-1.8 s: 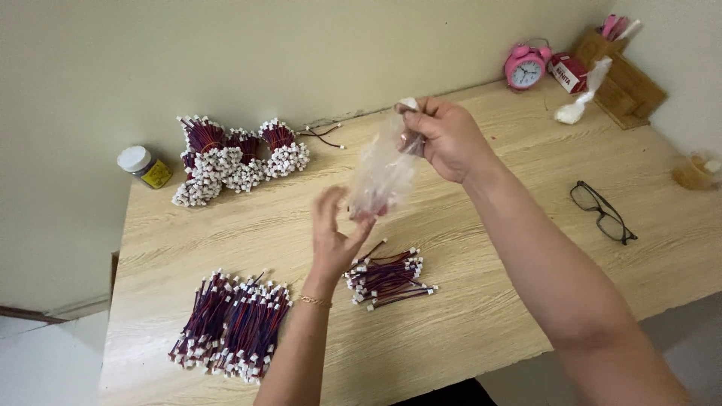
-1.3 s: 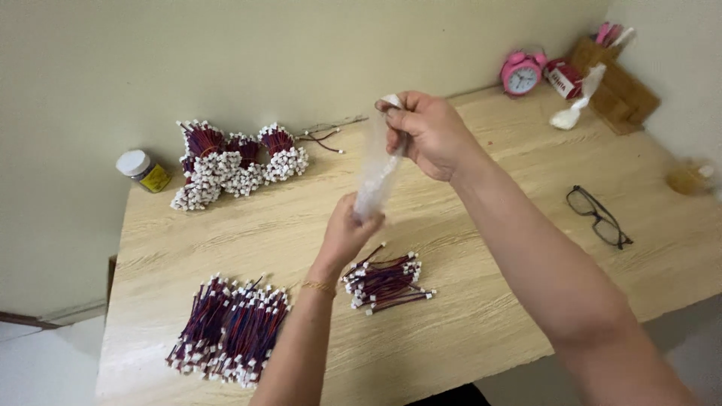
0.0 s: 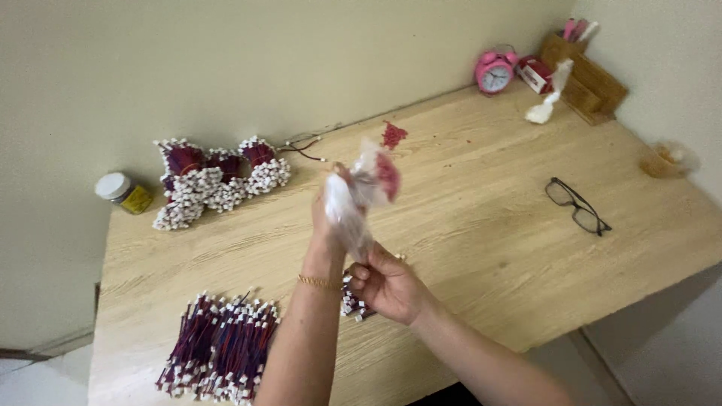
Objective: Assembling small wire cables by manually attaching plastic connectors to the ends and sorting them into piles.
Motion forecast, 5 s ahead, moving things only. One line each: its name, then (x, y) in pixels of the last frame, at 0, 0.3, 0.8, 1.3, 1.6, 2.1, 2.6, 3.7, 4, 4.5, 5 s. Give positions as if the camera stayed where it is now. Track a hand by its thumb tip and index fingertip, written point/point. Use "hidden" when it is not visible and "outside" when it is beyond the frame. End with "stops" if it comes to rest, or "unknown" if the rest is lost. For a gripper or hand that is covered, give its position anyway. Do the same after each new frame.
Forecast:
small clear plastic bag of red bits: (361, 194) (401, 273) (369, 240) (351, 225) (355, 230) (371, 229) (375, 232) (515, 125) (514, 97) stops
left hand: (332, 177)/(341, 172) (404, 268)/(413, 248) (370, 232)/(370, 207) (353, 218)/(359, 217) (369, 224)/(362, 216) (375, 227)/(363, 214) (373, 223)/(373, 208) (340, 234)/(318, 214) (341, 229)/(318, 211) stops
right hand: (369, 248)/(368, 244) (381, 238)/(372, 211) (369, 222)/(363, 214) (359, 241)/(357, 226) (369, 233)/(366, 224) (383, 219)/(381, 212) (379, 232)/(375, 216) (489, 137)/(505, 118) (374, 164)/(404, 125) (364, 126)/(370, 110) (377, 172)/(369, 167)

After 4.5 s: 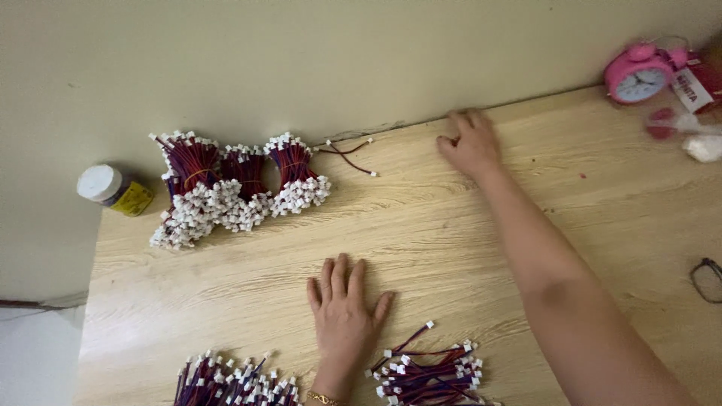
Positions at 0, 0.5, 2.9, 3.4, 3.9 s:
left hand: (391, 294)/(361, 263) (392, 298)/(364, 267) outside unknown
right hand: (436, 140)/(447, 115) (446, 208)/(434, 199) unknown

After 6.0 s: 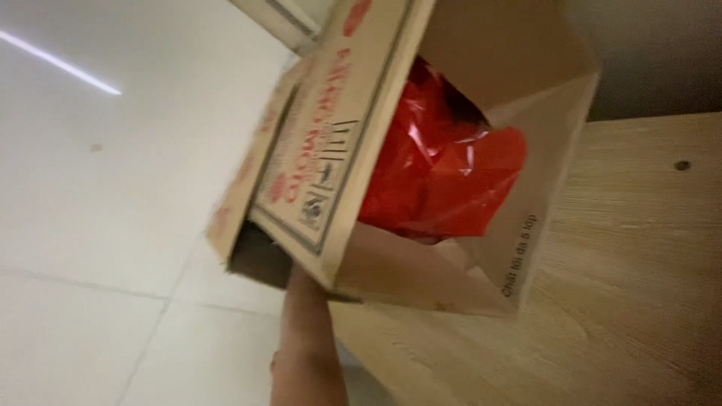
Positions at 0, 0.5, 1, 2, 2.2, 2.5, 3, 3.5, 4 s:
larger empty clear plastic bag: hidden hidden (399, 211) (434, 178) (529, 193) (605, 238) (613, 254) (683, 308) (705, 336)
left hand: (351, 235)/(340, 226) (364, 231)/(360, 228) (376, 219)/(384, 213) (420, 199)/(401, 150) (498, 217)/(487, 164) (503, 250)/(526, 241) (572, 208)/(532, 212) (610, 261)/(576, 241) (615, 327)/(639, 293)

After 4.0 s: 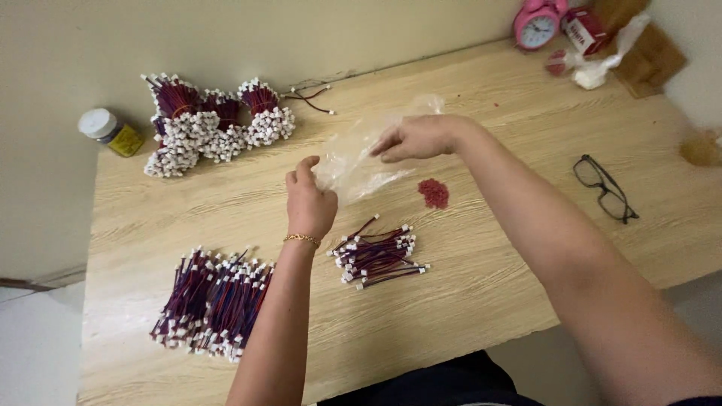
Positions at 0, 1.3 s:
larger empty clear plastic bag: (370, 156) (412, 120)
left hand: (326, 199)/(318, 163) (380, 122)/(349, 115)
right hand: (388, 159)/(372, 157) (404, 172)/(410, 177)

